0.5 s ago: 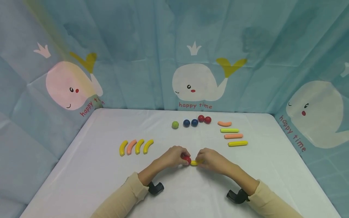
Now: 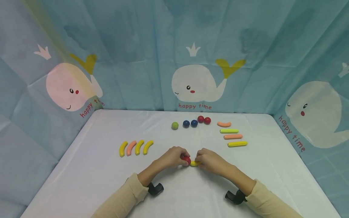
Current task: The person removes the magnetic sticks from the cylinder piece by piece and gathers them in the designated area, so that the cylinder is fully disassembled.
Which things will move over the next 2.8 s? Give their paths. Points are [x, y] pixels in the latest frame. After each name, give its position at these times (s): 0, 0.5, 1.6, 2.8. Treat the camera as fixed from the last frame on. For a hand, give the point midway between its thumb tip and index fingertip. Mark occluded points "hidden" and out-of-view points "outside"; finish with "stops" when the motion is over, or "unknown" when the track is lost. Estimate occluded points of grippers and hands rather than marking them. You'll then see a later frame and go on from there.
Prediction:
red ball: [187, 161] [187, 161] [177, 152] [165, 122]
left hand: [186, 163] [185, 163] [175, 153] [162, 121]

